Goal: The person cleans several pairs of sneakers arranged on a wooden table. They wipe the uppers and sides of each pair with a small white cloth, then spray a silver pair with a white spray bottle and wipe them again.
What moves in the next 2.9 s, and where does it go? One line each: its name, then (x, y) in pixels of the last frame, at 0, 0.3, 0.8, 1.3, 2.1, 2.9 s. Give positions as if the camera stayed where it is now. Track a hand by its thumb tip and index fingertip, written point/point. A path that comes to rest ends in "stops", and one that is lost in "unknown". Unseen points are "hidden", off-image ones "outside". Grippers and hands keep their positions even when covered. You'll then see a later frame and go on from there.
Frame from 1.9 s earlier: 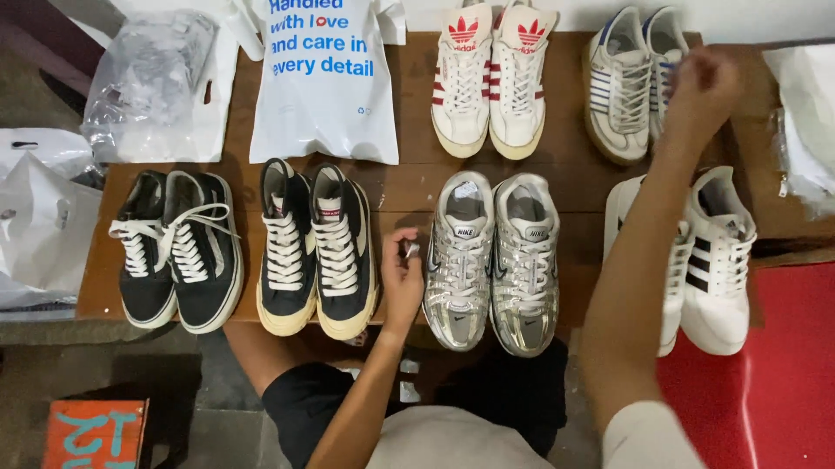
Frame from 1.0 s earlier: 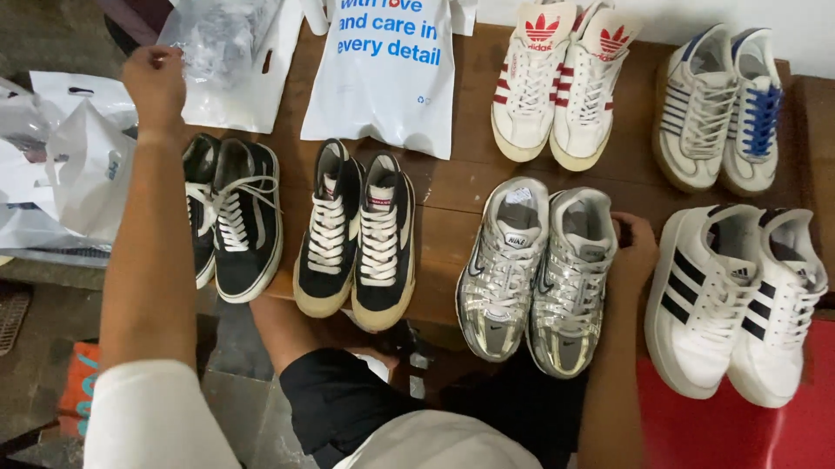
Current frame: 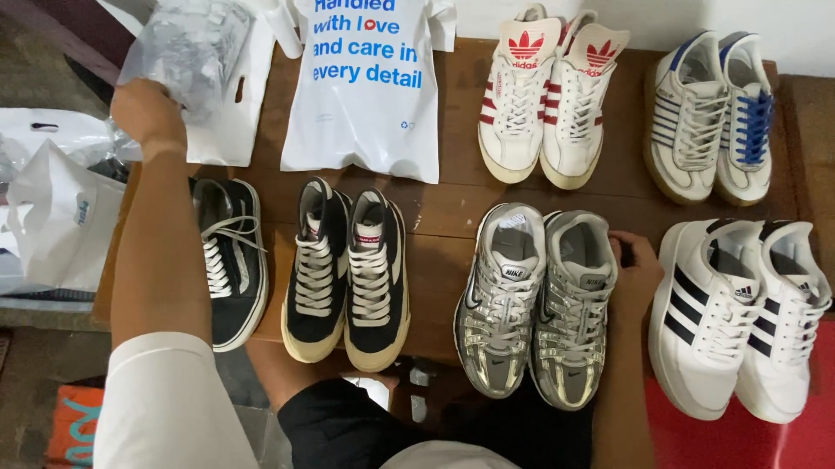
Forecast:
small white sachet: hidden hidden (325, 233) (506, 359) (614, 326) (529, 355)
small white sachet: hidden hidden (269, 263) (459, 374) (447, 295) hidden
left hand: (167, 108)/(167, 110) (154, 90)/(151, 88) (320, 238)/(312, 244) (511, 371)/(505, 357) (443, 302)/(426, 255) (533, 362)/(528, 336)
right hand: (614, 243)/(607, 235) (618, 246)/(610, 235) (630, 246)/(629, 235) (502, 368)/(501, 350) (593, 336)/(614, 319) (532, 367)/(534, 357)

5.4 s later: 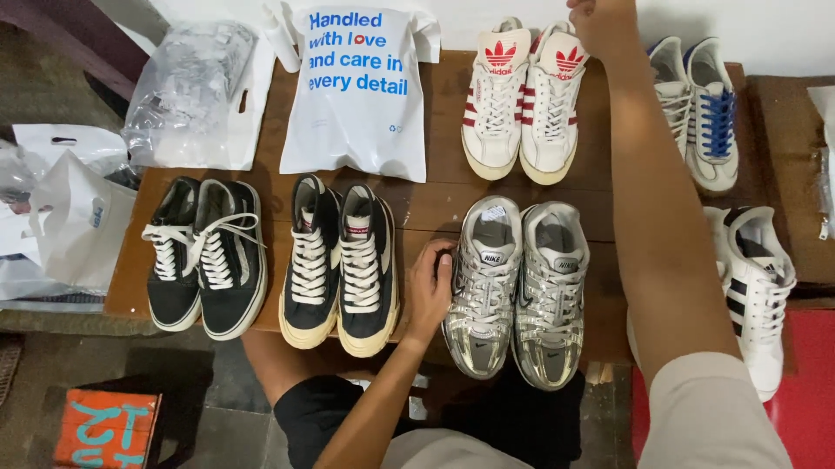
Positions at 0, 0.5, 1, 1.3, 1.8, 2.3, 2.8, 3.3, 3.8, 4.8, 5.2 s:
silver Nike sneaker: (483, 287) (483, 287) (483, 287) (489, 311) (490, 308) (489, 296) (489, 283) stops
silver Nike sneaker: (551, 294) (551, 294) (551, 294) (551, 294) (551, 294) (558, 310) (554, 292) stops
left hand: (445, 256)/(454, 247) (448, 259)/(459, 249) (457, 266)/(464, 242) (507, 228)/(500, 231) (501, 234)/(503, 222) (479, 322)/(457, 278) (479, 312)/(454, 267) (269, 221)/(280, 211) (284, 118)/(275, 94) (266, 115)/(253, 84) (229, 298)/(133, 291)

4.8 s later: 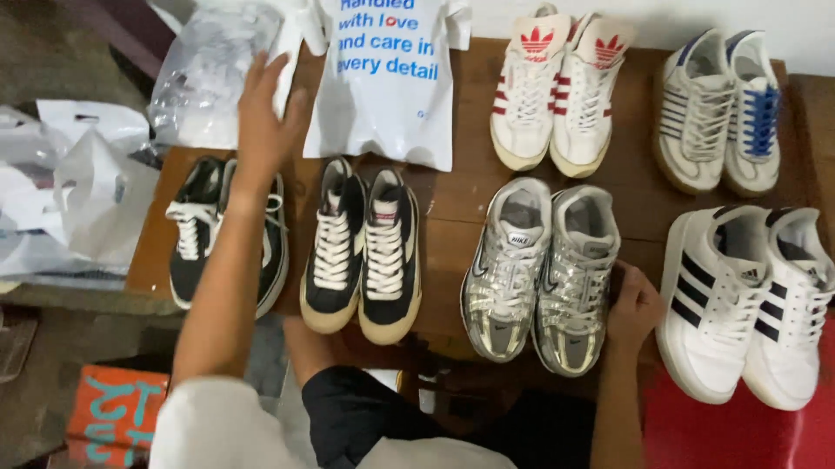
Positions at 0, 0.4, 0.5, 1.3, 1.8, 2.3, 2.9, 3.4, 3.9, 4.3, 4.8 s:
black low-top Vans sneaker: (192, 229) (192, 229) (192, 229) (165, 236) (132, 235) (153, 218) (151, 229) stops
black low-top Vans sneaker: (270, 248) (270, 248) (270, 248) (219, 227) (194, 230) (207, 222) (205, 232) stops
black and cream high-top sneaker: (333, 246) (333, 246) (333, 246) (309, 236) (267, 231) stops
black and cream high-top sneaker: (389, 255) (389, 255) (389, 255) (362, 241) (319, 231) (319, 226) (326, 243) stops
white Adidas sneaker with black stripes: (712, 302) (712, 302) (712, 302) (712, 302) (712, 302) (712, 302) (712, 302) (712, 302) (730, 288) (740, 290) (733, 294)
white Adidas sneaker with black stripes: (788, 307) (788, 307) (788, 307) (788, 307) (788, 307) (788, 307) (788, 307) (788, 307) (803, 301) (818, 303) (816, 303)
left hand: (297, 88)/(284, 56) (252, 272)/(159, 260) (269, 285)/(186, 264) (263, 254)/(262, 227) (192, 248)/(190, 227) (135, 213)/(135, 218) (129, 245)/(97, 231) (483, 297)/(460, 247) (482, 289)/(468, 247) (477, 290)/(468, 251) (524, 303)/(486, 232)
right hand: (634, 269)/(612, 260) (655, 280)/(653, 263) (598, 297)/(607, 280) (337, 290)/(383, 232) (295, 280)/(340, 222) (296, 279)/(339, 220) (353, 330)/(383, 270) (644, 338)/(762, 322) (671, 316)/(744, 291) (684, 312)/(760, 289) (565, 299)/(621, 261)

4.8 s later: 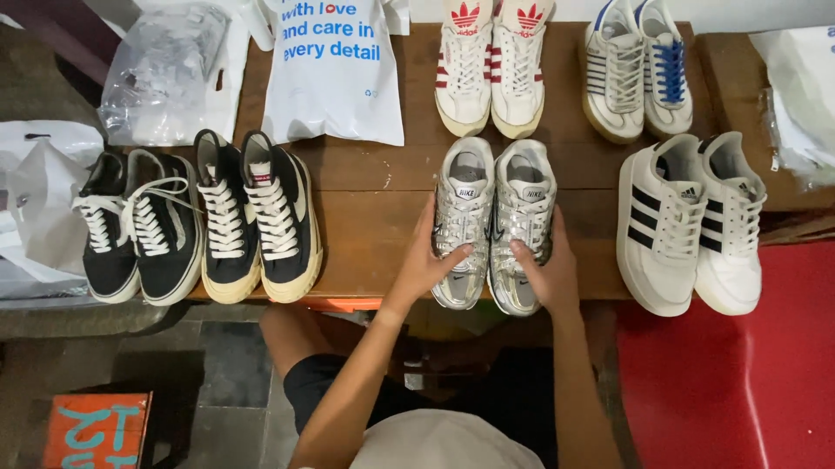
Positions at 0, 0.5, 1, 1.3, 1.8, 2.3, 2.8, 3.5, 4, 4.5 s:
silver Nike sneaker: (463, 223) (444, 214) (444, 202) (443, 201) (450, 195) (442, 194) stops
silver Nike sneaker: (523, 228) (500, 237) (489, 238) (485, 241) (482, 240) stops
white spray bottle: (258, 26) (258, 26) (258, 26) (258, 26) (258, 26) (258, 26) (263, 27) (345, 55) (524, 225) (566, 212)
left hand: (473, 252)/(433, 192) (442, 242)/(432, 176) (430, 226)/(440, 165) (426, 218)/(439, 159) (443, 226)/(441, 158) (307, 51)/(303, 37) (254, 7)/outside (321, 18)/outside (415, 216)/(408, 171) (361, 216)/(360, 200)
right hand: (507, 240)/(556, 204) (475, 252)/(537, 233) (451, 267)/(522, 247) (449, 274)/(520, 248) (445, 275)/(516, 250) (555, 235)/(581, 223) (556, 229)/(582, 220) (565, 242)/(590, 231) (483, 255)/(514, 200) (548, 217)/(553, 188)

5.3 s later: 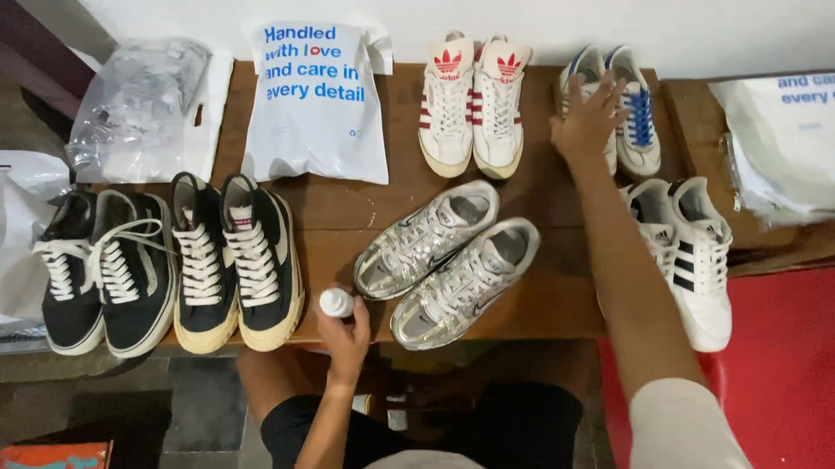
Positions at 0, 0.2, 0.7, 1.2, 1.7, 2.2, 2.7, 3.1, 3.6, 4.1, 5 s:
white Adidas sneaker with red stripes: (447, 106) (447, 106) (447, 106) (447, 106) (446, 104) (447, 105) (500, 103) (517, 106) stops
white Adidas sneaker with red stripes: (498, 108) (498, 108) (498, 108) (498, 108) (498, 112) (495, 112) (553, 107) (567, 113) (566, 128) stops
blue-striped sneaker with white laces: (584, 98) (591, 105) (603, 101) (619, 101) stops
blue-striped sneaker with blue laces: (634, 112) (635, 112) (647, 107) (659, 103) stops
white spray bottle: (337, 305) (329, 305) (327, 301) (333, 300) (339, 300) (339, 299) (341, 300) (341, 299) (335, 294) (554, 320) (510, 324)
left hand: (355, 297)/(340, 288) (352, 300)/(330, 296) (347, 298)/(329, 294) (352, 300)/(333, 293) (355, 300)/(340, 291) (357, 300)/(341, 289) (358, 301)/(338, 290) (357, 300)/(338, 290) (363, 301)/(331, 291) (401, 309)/(367, 265) (365, 272)/(343, 241)
right hand: (552, 115)/(575, 71) (555, 119)/(567, 79) (592, 108)/(587, 75) (562, 94)/(587, 58) (464, 77)/(469, 41) (468, 92)/(480, 67) (527, 84)/(540, 61) (546, 89)/(562, 66) (468, 262)/(473, 217) (535, 309)/(554, 288) (498, 294)/(498, 289)

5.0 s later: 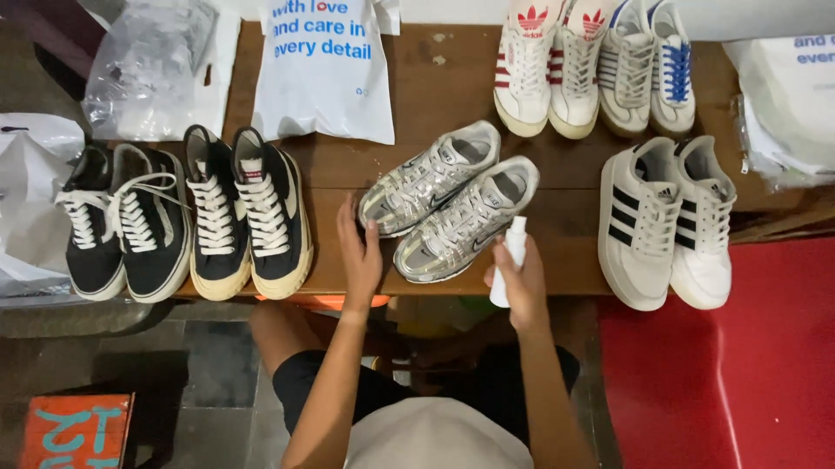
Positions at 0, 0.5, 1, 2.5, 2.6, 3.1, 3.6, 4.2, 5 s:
white spray bottle: (509, 262) (658, 271) (577, 259) (417, 222) (441, 208) (559, 138) outside (486, 5) outside
right hand: (500, 243)/(500, 241) (621, 254)/(616, 258) (619, 248)/(605, 242) (415, 241)/(399, 201) (413, 209)/(397, 170) (539, 151)/(543, 107) outside outside outside

